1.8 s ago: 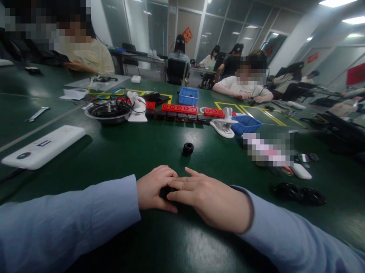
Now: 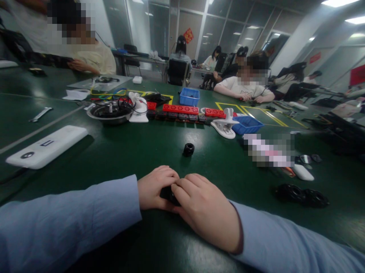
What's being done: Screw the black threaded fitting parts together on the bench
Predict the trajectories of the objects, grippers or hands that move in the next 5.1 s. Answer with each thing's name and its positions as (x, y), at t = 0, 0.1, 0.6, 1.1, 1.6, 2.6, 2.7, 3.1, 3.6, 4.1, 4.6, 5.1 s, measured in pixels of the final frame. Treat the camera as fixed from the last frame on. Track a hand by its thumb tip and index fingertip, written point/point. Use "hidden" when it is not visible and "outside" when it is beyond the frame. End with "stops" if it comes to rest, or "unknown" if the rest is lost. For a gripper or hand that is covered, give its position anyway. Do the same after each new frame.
black threaded fitting assembly: (170, 195) (169, 195) (168, 194) (167, 195) (169, 194) (182, 194) (182, 194) (183, 197) (184, 196) (184, 194) (186, 193) (184, 198)
left hand: (179, 211)/(177, 192) (180, 211)/(178, 192) (179, 210)/(179, 190) (179, 214)/(179, 192) (180, 214)/(181, 191) (172, 208)/(186, 179) (171, 209)/(190, 187) (172, 208)/(199, 195) (173, 208)/(193, 192) (184, 210)/(181, 187) (202, 201)/(173, 188) (186, 209)/(186, 183)
right hand: (174, 199)/(174, 197) (173, 200)/(172, 199) (174, 204)/(170, 203) (184, 203)/(174, 213) (189, 204)/(173, 210) (182, 217)/(178, 179) (179, 218)/(175, 185) (177, 214)/(174, 188) (178, 216)/(177, 195) (176, 215)/(178, 194) (176, 214)/(183, 198) (176, 217)/(183, 197)

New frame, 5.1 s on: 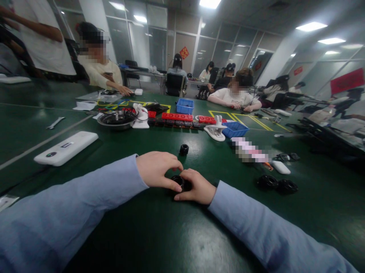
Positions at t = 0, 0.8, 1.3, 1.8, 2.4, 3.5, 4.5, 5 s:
left hand: (180, 189)/(181, 172) (174, 191)/(189, 185) (176, 193)/(181, 179) (186, 190)/(174, 178) (191, 191)/(186, 172) (174, 193)/(186, 183) (191, 197)/(173, 177) (186, 190)/(183, 170)
right hand: (173, 200)/(179, 186) (174, 200)/(174, 184) (173, 201)/(171, 180) (172, 201)/(176, 185) (172, 200)/(178, 186) (173, 200)/(174, 183) (173, 200)/(177, 186) (172, 200)/(179, 186)

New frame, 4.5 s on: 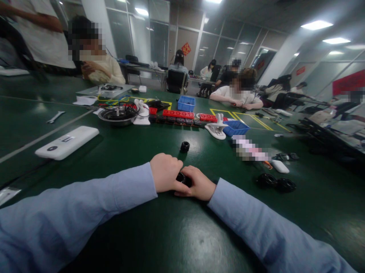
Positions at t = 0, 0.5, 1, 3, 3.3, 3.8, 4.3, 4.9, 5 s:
left hand: (191, 192)/(174, 173) (187, 186)/(184, 167) (177, 187)/(189, 184) (193, 191)/(179, 172) (183, 186)/(189, 184) (179, 189)/(188, 187) (179, 191)/(189, 185) (186, 188)/(182, 177) (188, 187)/(181, 176)

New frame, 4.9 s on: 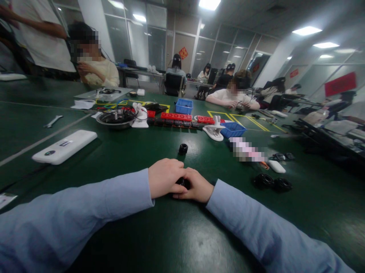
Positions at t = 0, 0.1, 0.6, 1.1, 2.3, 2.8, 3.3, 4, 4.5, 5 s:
left hand: (185, 190)/(180, 180) (186, 189)/(180, 178) (195, 193)/(179, 176) (180, 196)/(194, 183) (178, 190)/(184, 179) (184, 189)/(176, 177) (184, 192)/(182, 174) (172, 190)/(189, 186) (173, 193)/(186, 181) (179, 195)/(182, 179)
right hand: (172, 198)/(173, 183) (173, 198)/(172, 182) (173, 198)/(173, 182) (172, 197)/(169, 174) (172, 198)/(173, 181) (172, 198)/(171, 179) (172, 198)/(171, 179) (173, 198)/(174, 184) (173, 197)/(173, 181) (172, 198)/(172, 181)

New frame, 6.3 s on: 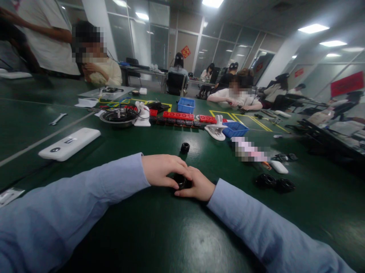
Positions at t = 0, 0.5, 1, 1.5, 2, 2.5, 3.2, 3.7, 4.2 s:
left hand: (177, 187)/(191, 182) (176, 187)/(189, 183) (180, 190)/(185, 178) (186, 189)/(178, 175) (192, 189)/(187, 174) (174, 183)/(187, 177) (177, 186)/(185, 177) (183, 189)/(173, 177) (188, 190)/(171, 177)
right hand: (174, 195)/(174, 179) (173, 196)/(175, 181) (174, 196)/(173, 179) (174, 196)/(174, 179) (174, 195)/(172, 175) (174, 195)/(175, 179) (174, 196)/(173, 178) (173, 196)/(179, 183) (173, 196)/(180, 183)

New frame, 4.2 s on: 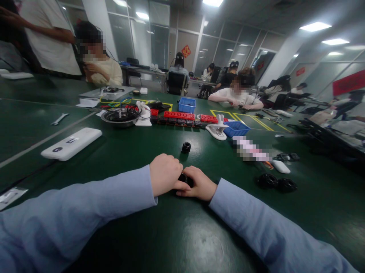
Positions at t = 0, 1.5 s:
left hand: (190, 189)/(173, 176) (176, 187)/(189, 179)

